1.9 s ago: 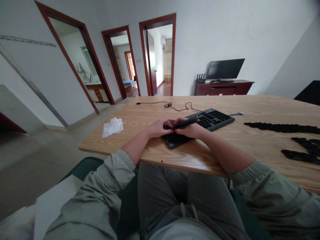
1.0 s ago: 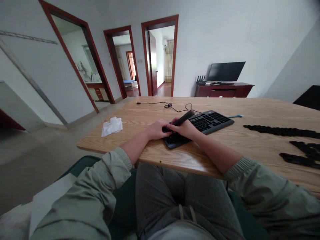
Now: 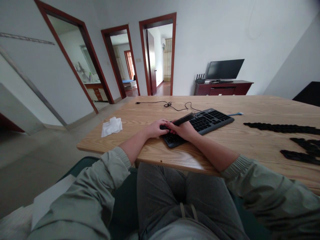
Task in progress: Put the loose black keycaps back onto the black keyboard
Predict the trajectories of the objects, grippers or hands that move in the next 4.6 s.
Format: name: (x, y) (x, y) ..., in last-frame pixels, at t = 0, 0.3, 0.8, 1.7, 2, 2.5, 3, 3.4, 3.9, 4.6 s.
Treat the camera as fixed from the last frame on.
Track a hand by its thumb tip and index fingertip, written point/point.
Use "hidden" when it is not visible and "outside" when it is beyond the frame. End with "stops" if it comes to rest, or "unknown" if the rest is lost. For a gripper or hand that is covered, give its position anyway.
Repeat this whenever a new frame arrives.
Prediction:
black stick-shaped keycap tool: (182, 120) (182, 120) (182, 121) (177, 116) (181, 115) (180, 114) (175, 112) (176, 112) (175, 112) (172, 115)
left hand: (168, 132)/(172, 129) (169, 132)/(172, 129) (169, 132)/(172, 130) (169, 132)/(172, 127) (169, 128)/(171, 128) (169, 128)/(171, 130) (171, 127)/(172, 126) (171, 127)/(173, 125) (172, 126)/(173, 127) (174, 128)/(173, 128)
right hand: (167, 123)/(168, 128) (167, 124)/(169, 129) (168, 124)/(169, 128) (167, 127)/(168, 128) (169, 120)/(171, 127) (169, 121)/(171, 127) (167, 123)/(172, 131) (167, 122)/(172, 131) (167, 121)/(175, 131) (176, 129)/(173, 130)

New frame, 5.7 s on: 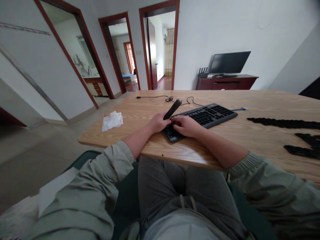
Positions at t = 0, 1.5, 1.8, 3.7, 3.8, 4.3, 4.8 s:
black stick-shaped keycap tool: (171, 110) (166, 108) (142, 97) (148, 98) stops
left hand: (171, 121)/(172, 120) (165, 117)/(164, 119) (150, 107)/(149, 108) (154, 107)/(152, 108) stops
right hand: (175, 126)/(170, 125) (171, 126)/(166, 125) (171, 127)/(168, 124) (260, 123)/(261, 124) (258, 124)/(258, 126) (263, 123)/(267, 125) (254, 121)/(255, 120)

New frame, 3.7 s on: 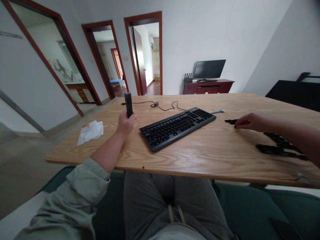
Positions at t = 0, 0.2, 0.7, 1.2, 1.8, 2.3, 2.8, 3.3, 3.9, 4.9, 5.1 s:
black wired keyboard: (178, 127) (178, 127) (178, 127) (178, 127) (177, 124) (173, 121) (180, 122) stops
black stick-shaped keycap tool: (129, 107) (129, 106) (129, 106) (129, 106) (140, 106) (152, 116) (168, 110) (203, 117) (205, 123) (205, 126) (205, 127)
left hand: (136, 116)/(134, 117) (135, 116)/(134, 116) (136, 116)/(134, 116) (136, 116)/(134, 117) (143, 115)/(144, 119) (153, 122)/(152, 129) (172, 115)/(169, 124) (191, 138)/(189, 131) (186, 130)/(183, 129) (184, 142)/(184, 130) (185, 144)/(185, 129)
right hand: (235, 125)/(237, 126) (234, 127)/(235, 128) (238, 125)/(241, 127) (229, 124)/(231, 123) (178, 137)/(177, 134) (184, 127)/(180, 124) (191, 121)/(189, 121) (186, 123)/(186, 125) (189, 132)/(188, 131) (188, 132)/(185, 129) (188, 131)/(185, 128)

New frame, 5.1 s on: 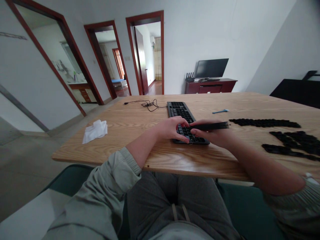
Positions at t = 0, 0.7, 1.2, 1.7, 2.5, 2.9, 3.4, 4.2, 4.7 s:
left hand: (189, 143)/(189, 128) (187, 140)/(191, 128) (188, 142)/(187, 141) (185, 142)/(187, 143) stops
right hand: (192, 131)/(189, 127) (191, 131)/(188, 127) (194, 129)/(191, 125) (194, 130)/(192, 128) (195, 134)/(194, 132) (194, 132)/(193, 132) (193, 129)/(194, 131) (192, 129)/(193, 131) (194, 131)/(195, 135)

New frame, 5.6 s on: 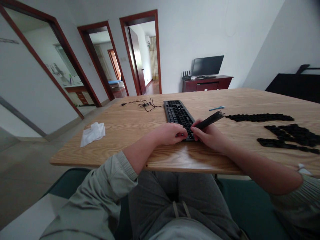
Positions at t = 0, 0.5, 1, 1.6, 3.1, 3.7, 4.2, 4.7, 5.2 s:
black stick-shaped keycap tool: (208, 121) (213, 127) (210, 123) (213, 134) (200, 110) (222, 99) (209, 109) (207, 122) (202, 133)
left hand: (184, 138)/(186, 140) (184, 139)/(186, 142) (183, 139)/(184, 141) (185, 139)/(184, 141) (173, 140)/(175, 133) (210, 201)/(206, 188) unknown
right hand: (191, 128)/(192, 131) (195, 133)/(195, 136) (193, 130)/(193, 134) (195, 137)/(194, 135) (188, 120)/(184, 118) (208, 100)/(203, 104) (194, 110)/(195, 106) (185, 124)/(186, 121) (182, 135)/(179, 131)

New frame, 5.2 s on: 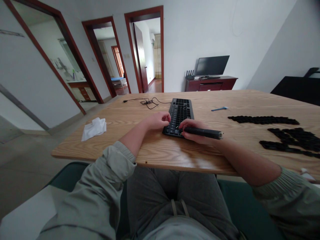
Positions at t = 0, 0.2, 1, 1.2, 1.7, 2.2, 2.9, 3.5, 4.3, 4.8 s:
black stick-shaped keycap tool: (203, 133) (201, 133) (200, 126) (199, 124) (200, 123) (200, 121) (201, 123) (200, 125) (205, 123) (205, 120)
left hand: (166, 124)/(169, 124) (168, 126)/(171, 125) (173, 130)/(179, 128) (174, 130)/(180, 128) (176, 128)/(178, 130) (169, 125)/(172, 126) (173, 132)/(172, 129) (181, 134)/(178, 129) (180, 129)/(182, 128) (180, 131)/(178, 126)
right hand: (183, 134)/(180, 130) (184, 132)/(180, 127) (181, 129)/(178, 122) (180, 129)/(180, 128) (180, 127)/(181, 129) (183, 117)/(182, 130) (184, 121)/(182, 133) (181, 125)/(181, 130) (184, 122)/(181, 125) (187, 116)/(185, 125)

